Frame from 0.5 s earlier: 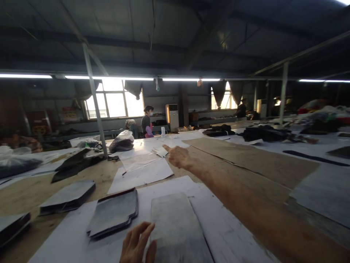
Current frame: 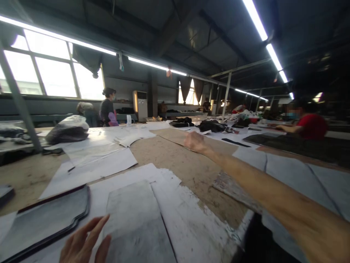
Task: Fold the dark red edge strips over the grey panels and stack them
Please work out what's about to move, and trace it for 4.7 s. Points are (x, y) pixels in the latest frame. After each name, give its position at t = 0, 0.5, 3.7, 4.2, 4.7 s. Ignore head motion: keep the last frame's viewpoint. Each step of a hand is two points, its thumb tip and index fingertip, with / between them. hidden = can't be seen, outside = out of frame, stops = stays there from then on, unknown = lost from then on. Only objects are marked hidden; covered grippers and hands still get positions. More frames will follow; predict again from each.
pile of flat grey panels: (137, 228) (130, 247) (140, 224) (140, 218) (172, 203)

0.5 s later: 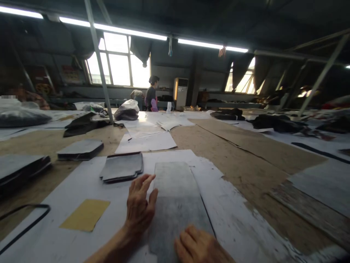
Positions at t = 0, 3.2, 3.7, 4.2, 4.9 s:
pile of flat grey panels: (178, 208) (181, 197) (178, 192) (209, 192) (206, 187)
grey panel with dark red edge: hidden hidden hidden (181, 237) (170, 262)
left hand: (154, 189)/(155, 178) (156, 234)/(161, 221) unknown
right hand: (184, 243)/(178, 252) (203, 195)/(204, 190) (200, 193)/(200, 191) (222, 179)/(226, 184) (193, 254)/(182, 256)

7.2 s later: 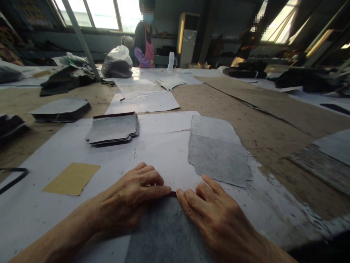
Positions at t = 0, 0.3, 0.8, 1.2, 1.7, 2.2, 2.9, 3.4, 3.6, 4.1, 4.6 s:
grey panel with dark red edge: (167, 232) (163, 234) (161, 228) (155, 229) (150, 226) (149, 222) (150, 228) (182, 230) (200, 236) (203, 230) (202, 227)
left hand: (149, 195)/(173, 198) (145, 192)/(161, 200) (144, 201)/(155, 206) (140, 192)/(154, 196) (132, 195)/(149, 197) (130, 211)/(140, 214) (130, 211)/(135, 216) (153, 194)/(162, 183) (191, 202)/(201, 205) (198, 205)/(212, 204) (199, 213)/(215, 198)
right hand: (195, 206)/(177, 195) (194, 205)/(176, 191) (184, 203)/(169, 198) (174, 207)/(163, 210) (171, 201)/(159, 205) (163, 198)/(145, 188) (169, 196)/(149, 186) unknown

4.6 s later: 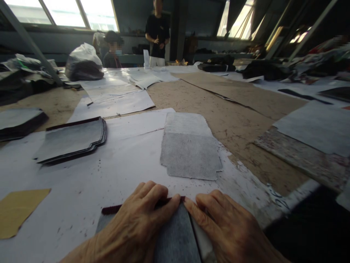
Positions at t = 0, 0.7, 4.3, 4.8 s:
grey panel with dark red edge: (167, 237) (165, 235) (112, 175) (80, 138)
left hand: (164, 221)/(182, 199) (164, 217)/(184, 196) (42, 173)/(69, 172) (2, 172)/(24, 189)
right hand: (211, 222)/(186, 203) (209, 209)/(195, 200) unknown

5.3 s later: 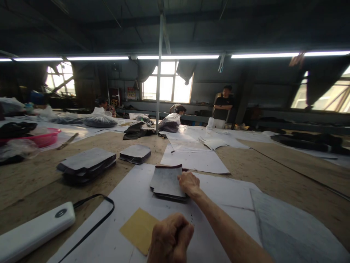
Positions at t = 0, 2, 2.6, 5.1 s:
grey panel with dark red edge: (167, 180) (202, 195) (223, 201) (219, 202)
stack of grey panels with folded red edges: (168, 187) (200, 200) (219, 204) (221, 207)
left hand: (189, 223)/(185, 241) (183, 184)/(178, 188) (218, 212)/(213, 202) outside
right hand: (178, 177)/(181, 175) (222, 192)/(224, 194) (243, 214)/(241, 215) outside

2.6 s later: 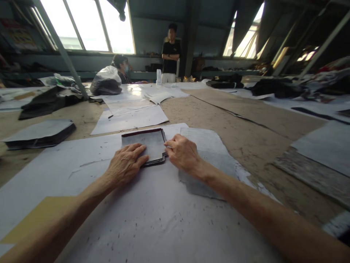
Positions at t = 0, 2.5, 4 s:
grey panel with dark red edge: hidden (153, 254) outside
left hand: (147, 155)/(146, 149) (144, 219)/(156, 202) (141, 228)/(155, 229)
right hand: (166, 148)/(166, 149) outside (166, 224)/(158, 221)

